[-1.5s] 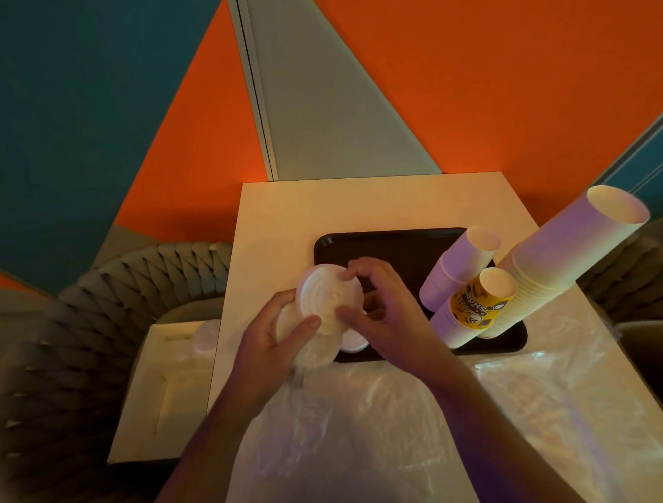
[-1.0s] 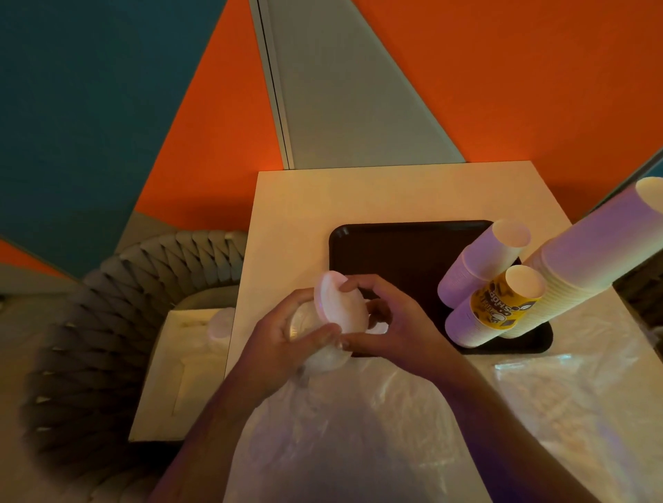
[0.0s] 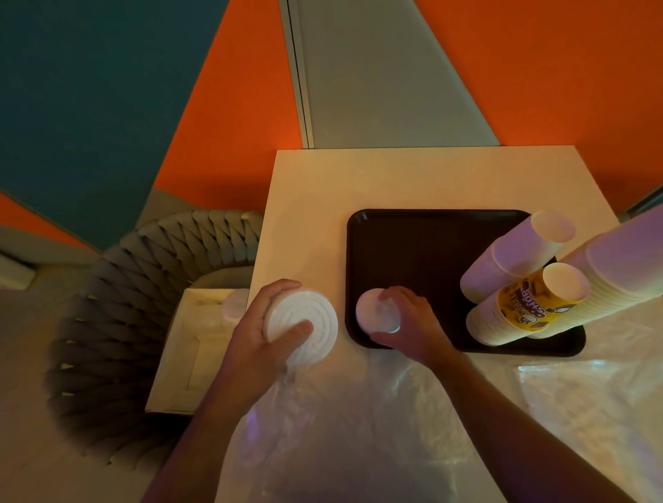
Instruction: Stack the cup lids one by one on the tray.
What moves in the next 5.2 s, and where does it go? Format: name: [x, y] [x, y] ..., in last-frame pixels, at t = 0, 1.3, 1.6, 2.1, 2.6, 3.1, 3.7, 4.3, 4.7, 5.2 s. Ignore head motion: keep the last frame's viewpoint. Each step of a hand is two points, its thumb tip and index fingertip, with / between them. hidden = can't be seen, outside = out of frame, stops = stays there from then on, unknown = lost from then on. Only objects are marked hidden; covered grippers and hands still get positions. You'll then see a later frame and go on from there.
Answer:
stack of white cup lids: [301, 327] [332, 316] [330, 315] [330, 317] [329, 320] [315, 340] [293, 322] [290, 320] [294, 321] [306, 322]
white plastic cup lid: [379, 311] [378, 327] [378, 327] [378, 327] [378, 327] hidden hidden hidden hidden hidden
white plastic cup lid: hidden hidden hidden hidden [333, 315] [334, 291] [385, 292] [379, 309] [379, 311] [375, 328]
clear plastic wrapper: [280, 407] [306, 399] [301, 397] [299, 399] [299, 403] [300, 407] [274, 410] [273, 407] [277, 407] [283, 410]
left hand: [310, 326]/[299, 285] [344, 312]/[340, 272] [344, 308]/[339, 273] [342, 313]/[340, 273] [346, 317]/[338, 274] [341, 307]/[326, 270] [312, 331]/[292, 280] [310, 332]/[291, 280] [314, 333]/[297, 279] [329, 333]/[310, 277]
right hand: [369, 337]/[381, 297] [350, 298]/[348, 273] [350, 297]/[350, 274] [350, 297]/[351, 280] [353, 292]/[357, 285] [341, 336]/[344, 272] [373, 318]/[391, 278] [372, 340]/[387, 297] [374, 336]/[385, 301] [359, 278]/[352, 268]

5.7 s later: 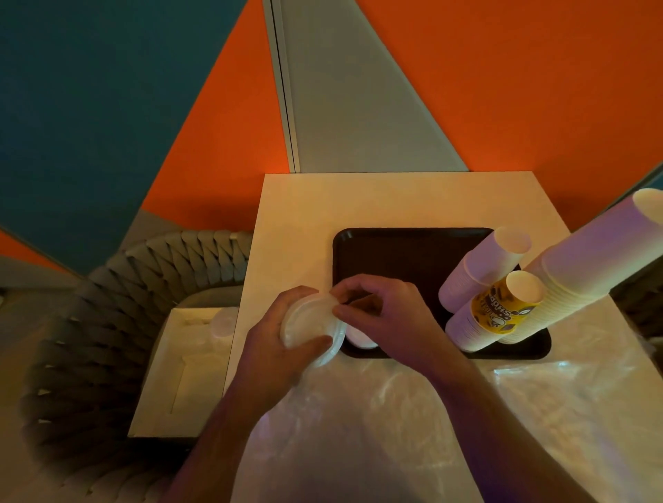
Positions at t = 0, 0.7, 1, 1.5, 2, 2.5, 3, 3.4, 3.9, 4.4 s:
stack of white cup lids: [314, 330] [317, 335] [310, 332] [301, 339] [287, 329] [282, 330] [284, 328] [298, 329] [306, 331] [302, 340]
white plastic cup lid: hidden hidden [322, 328] [331, 307] [375, 294] [364, 320] [365, 320] [357, 327] stops
clear plastic wrapper: [292, 413] [290, 416] [294, 414] [296, 416] [280, 416] [274, 413] [276, 412] [282, 410] [287, 412] [293, 413]
left hand: [330, 338]/[315, 291] [342, 341]/[324, 284] [342, 349]/[310, 304] [329, 335]/[303, 305] [297, 334]/[277, 307] [289, 334]/[272, 308] [294, 332]/[274, 294] [312, 330]/[294, 288] [321, 332]/[305, 292] [312, 315]/[305, 301]
right hand: [336, 309]/[333, 295] [331, 322]/[342, 312] [332, 310]/[346, 307] [332, 341]/[336, 293] [365, 320]/[382, 280] [359, 349]/[370, 310] [358, 350]/[370, 312] [331, 302]/[325, 291] [327, 311]/[334, 306] [344, 293]/[347, 282]

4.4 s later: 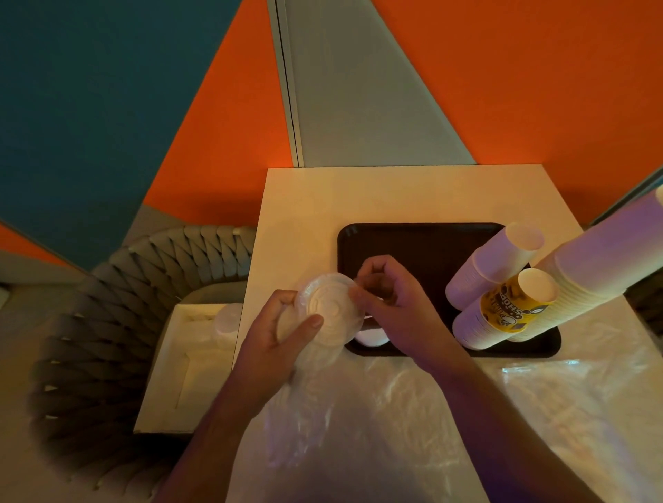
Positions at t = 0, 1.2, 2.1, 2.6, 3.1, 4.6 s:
stack of white cup lids: [309, 340] [293, 322] [302, 326] [312, 324] [317, 324] [297, 323]
white plastic cup lid: [330, 309] [370, 316] [364, 325] [364, 325] [364, 325] hidden
clear plastic wrapper: [300, 415] [283, 405] [287, 406] [294, 402] [297, 400] [297, 409]
left hand: [319, 314]/[311, 300] [305, 328]/[287, 286] [316, 331]/[299, 286] [329, 326]/[316, 282] [332, 329]/[313, 279] [302, 319]/[291, 294]
right hand: [351, 292]/[354, 280] [365, 343]/[374, 303] [355, 293]/[351, 283] [335, 305]/[328, 288] [334, 308]/[333, 291] [358, 321]/[372, 284]

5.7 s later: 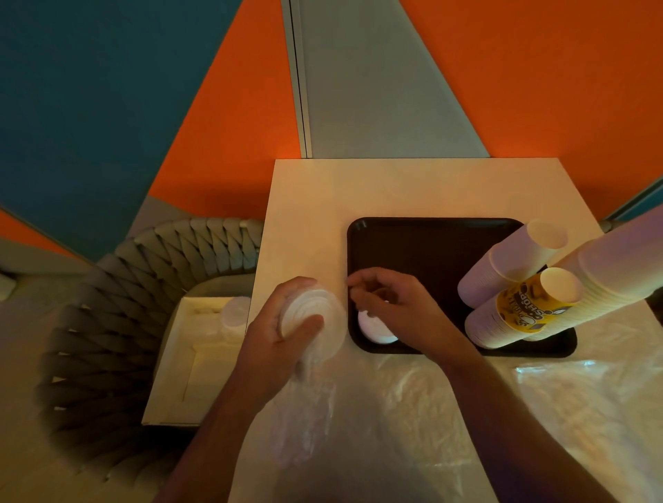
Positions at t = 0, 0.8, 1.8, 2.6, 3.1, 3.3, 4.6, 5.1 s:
stack of white cup lids: [314, 325] [327, 340] [312, 328] [320, 328] [323, 329] [325, 328] [312, 337] [306, 337]
white plastic cup lid: hidden [347, 299] [385, 311] [379, 325] [379, 325] [379, 325] hidden hidden
white plastic cup lid: hidden hidden hidden hidden hidden [328, 324] [386, 295] [382, 312]
left hand: [321, 315]/[312, 280] [334, 308]/[332, 292] [319, 326]/[314, 301] [331, 325]/[314, 284] [331, 322]/[322, 289] [335, 322]/[327, 286] [316, 329]/[315, 302] [313, 329]/[306, 295]
right hand: [353, 291]/[345, 282] [361, 300]/[362, 281] [376, 338]/[391, 300] [359, 300]/[356, 288] [341, 307]/[340, 298] [345, 302]/[347, 297] [372, 322]/[392, 277] [372, 337]/[387, 295]

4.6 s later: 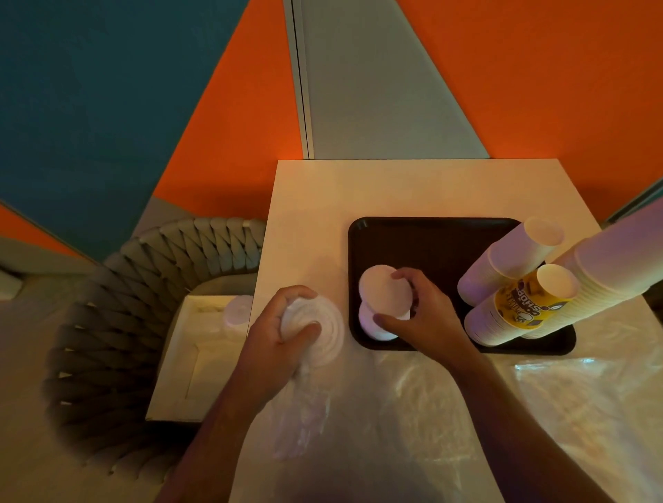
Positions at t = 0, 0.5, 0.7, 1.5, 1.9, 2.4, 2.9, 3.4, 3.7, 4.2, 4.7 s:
stack of white cup lids: [313, 331] [307, 331] [306, 329] [328, 321] [344, 308] [392, 299] [383, 310] hidden hidden hidden hidden
white plastic cup lid: [385, 291] [382, 309] [382, 310] hidden hidden hidden hidden hidden hidden hidden hidden
pile of white cup lids: [379, 323] [379, 323] [379, 323] [379, 323] [379, 323] [379, 323] [379, 323] [379, 292] [374, 242] [373, 231] [375, 236]
clear plastic wrapper: [302, 411] [295, 409] [295, 408] [307, 395] [304, 406] [298, 411] [293, 414] [295, 405] [296, 387] [312, 349] [335, 314]
left hand: [317, 323]/[316, 297] [313, 323]/[307, 289] [312, 323]/[305, 289] [333, 314]/[317, 275] [318, 312]/[318, 290] [310, 312]/[315, 291] [306, 314]/[312, 298] [306, 309]/[313, 292] [302, 303]/[309, 288] [300, 288]/[315, 283] [296, 262]/[309, 262]
right hand: [372, 317]/[392, 274] [372, 333]/[387, 292] [373, 333]/[388, 292] [353, 317]/[346, 299] [353, 338]/[358, 284] [378, 325]/[396, 285] [373, 337]/[388, 296] [373, 324]/[384, 281] [370, 270]/[379, 236] [371, 256]/[377, 218] [371, 272]/[368, 269]

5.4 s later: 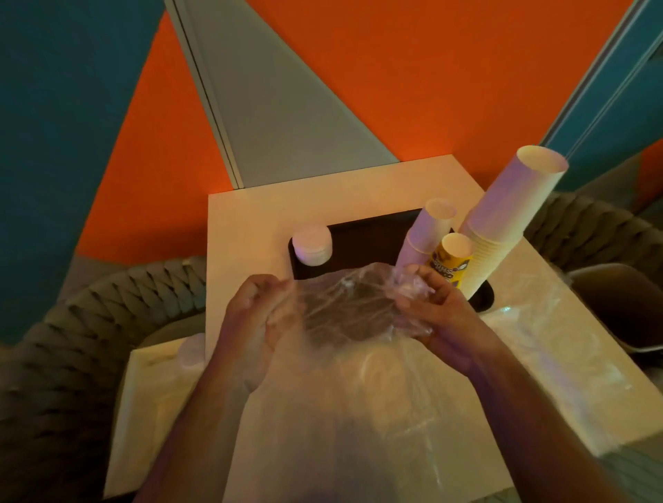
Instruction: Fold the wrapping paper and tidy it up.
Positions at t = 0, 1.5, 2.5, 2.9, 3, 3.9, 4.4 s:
clear plastic wrapper: [350, 304] [529, 332] [468, 342] [472, 344] [487, 333] [575, 405] [551, 390]
left hand: [294, 282]/[288, 285] [473, 356]/[464, 300] [406, 384]/[402, 278] [398, 389]/[403, 267] [416, 381]/[412, 254] [506, 332]/[482, 297] [485, 330]/[503, 325]
right hand: [399, 309]/[400, 273] [630, 329]/[602, 318] [569, 376]/[545, 295] [613, 408]/[578, 290] outside/[631, 261] [621, 362]/[595, 355] [574, 360]/[563, 349]

